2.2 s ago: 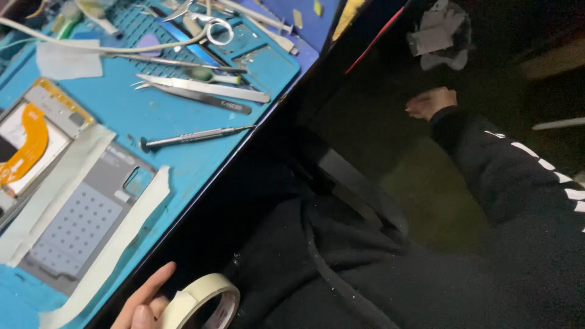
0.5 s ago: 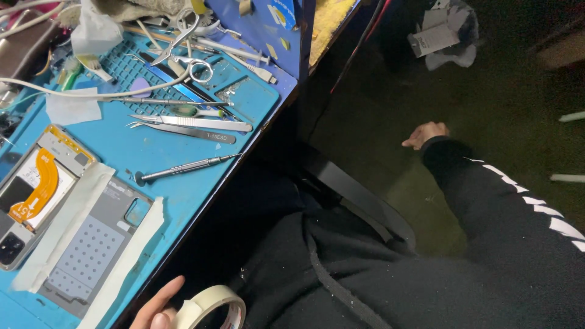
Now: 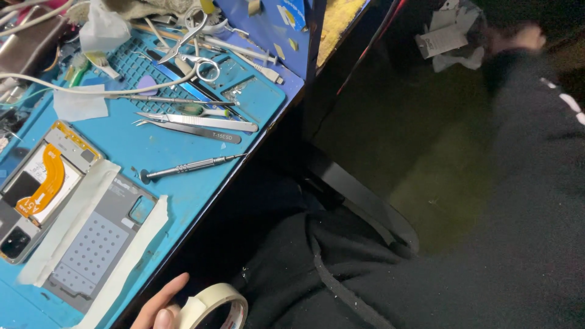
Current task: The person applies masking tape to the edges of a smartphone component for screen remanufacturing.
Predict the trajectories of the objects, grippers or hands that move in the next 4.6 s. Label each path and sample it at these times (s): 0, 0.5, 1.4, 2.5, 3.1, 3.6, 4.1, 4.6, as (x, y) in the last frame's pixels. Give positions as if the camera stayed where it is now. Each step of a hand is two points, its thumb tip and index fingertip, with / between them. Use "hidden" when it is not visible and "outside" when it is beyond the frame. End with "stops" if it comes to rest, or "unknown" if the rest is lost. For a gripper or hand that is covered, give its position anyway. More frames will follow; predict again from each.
roll of cream masking tape: (209, 311) (196, 319) outside (268, 180) (256, 214) (257, 211) (277, 178) (306, 140)
gray phone back cover with taped edges: (99, 242) (99, 242) (99, 242) (99, 242) (94, 270) (104, 298) outside (29, 292)

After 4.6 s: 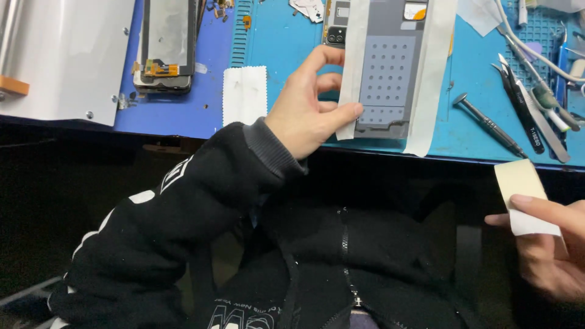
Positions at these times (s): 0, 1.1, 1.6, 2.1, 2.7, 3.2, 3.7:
roll of cream masking tape: (527, 203) (518, 194) (489, 210) (504, 240) (500, 240) (492, 236) (507, 249)
gray phone back cover with taped edges: (393, 62) (413, 87) stops
left hand: (358, 105)/(349, 65) (340, 147)/(350, 129) (384, 179)/(405, 177) (361, 183)/(375, 194) (374, 182)/(390, 193) (372, 184)/(409, 207) (364, 167)/(385, 185)
right hand: (519, 202)/(507, 222) (480, 173)/(489, 168) (447, 219)/(446, 211) (466, 255)/(465, 229) (460, 252)/(450, 231) (459, 252)/(450, 223) (468, 278)/(461, 206)

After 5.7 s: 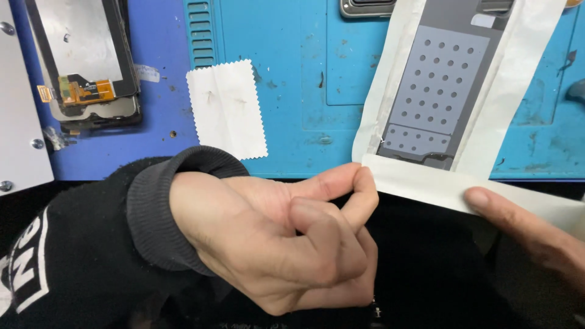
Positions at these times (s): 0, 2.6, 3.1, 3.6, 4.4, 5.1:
left hand: (350, 152)/(329, 208) (336, 194)/(337, 197) (324, 160)/(301, 167) (337, 180)/(305, 176) (334, 183)/(305, 187) (326, 180)/(306, 192)

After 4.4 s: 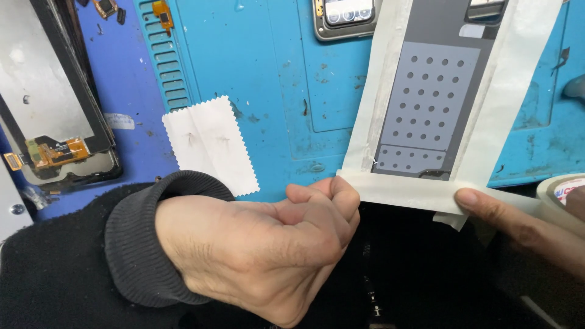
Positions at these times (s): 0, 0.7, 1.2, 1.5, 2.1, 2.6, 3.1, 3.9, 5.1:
roll of cream masking tape: (565, 201) (558, 198) (557, 197) (554, 198) (552, 189) (545, 181) (561, 171) (550, 153) (556, 157)
left hand: (318, 195)/(287, 203) (310, 191)/(289, 208) (309, 202)/(286, 204) (311, 207)/(293, 199) (312, 198)/(291, 187) (286, 227)/(324, 200) (421, 246)/(467, 170) (306, 217)/(328, 159) (417, 262)/(383, 165)
right hand: (486, 242)/(472, 203) (502, 231)/(466, 201) (490, 232)/(474, 201) (496, 225)/(469, 190) (509, 211)/(472, 194) (486, 217)/(456, 175) (506, 216)/(457, 170) (485, 186)/(461, 166) (475, 214)/(453, 139)

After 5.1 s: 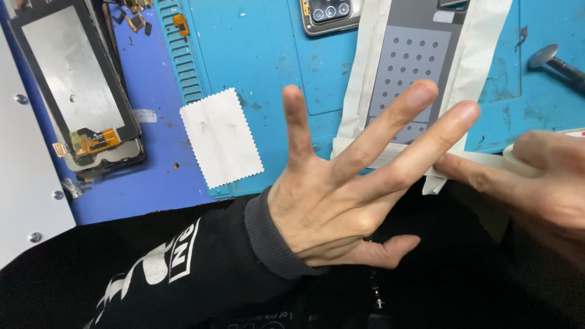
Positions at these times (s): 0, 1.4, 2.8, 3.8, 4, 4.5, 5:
roll of cream masking tape: (544, 155) (542, 148) (539, 137) (578, 121) (567, 121) (559, 124) (551, 126)
gray phone back cover with taped edges: (411, 66) (411, 66) (411, 66) (374, 57) (378, 52) stops
left hand: (413, 243)/(381, 163) (395, 231)/(385, 160) (297, 206)/(285, 115) (316, 113)/(252, 29) (335, 139)/(317, 89) (395, 171)/(414, 139) (404, 177)/(426, 136)
right hand: (476, 215)/(449, 145) (490, 191)/(446, 147) (476, 189)/(433, 147) (483, 162)/(480, 130) (472, 161)/(478, 137) (474, 154)/(501, 155) (473, 145)/(498, 140)

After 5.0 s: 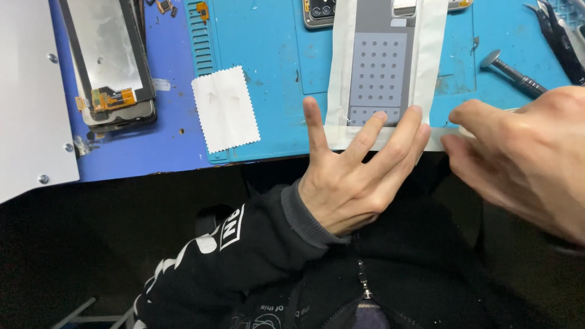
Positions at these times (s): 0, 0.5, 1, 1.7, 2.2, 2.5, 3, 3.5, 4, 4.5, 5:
roll of cream masking tape: (512, 123) (506, 127) (542, 112) (533, 133) (509, 191) (463, 198) (443, 218) (465, 213) (527, 219) (525, 227) outside
gray phone back cover with taped edges: (382, 58) (387, 57) (390, 59) (391, 53) (369, 65) stops
left hand: (400, 162)/(418, 125) (435, 131)/(441, 122) (436, 127)/(436, 124) (430, 127)/(433, 128) (429, 134)/(492, 80) (364, 240)/(361, 229) (399, 240)/(392, 221) (402, 248)/(397, 243) (389, 251)/(372, 217) (453, 284)/(451, 246) (331, 88)/outside
right hand: (453, 140)/(472, 136) (460, 131)/(469, 93) (467, 136)/(486, 134) (498, 178)/(457, 155) (486, 212)/(482, 172) (449, 208)/(474, 163) (408, 238)/(412, 217) (418, 236)/(412, 208) (457, 237)/(471, 218) (457, 248)/(468, 232) (522, 207)/(552, 180)

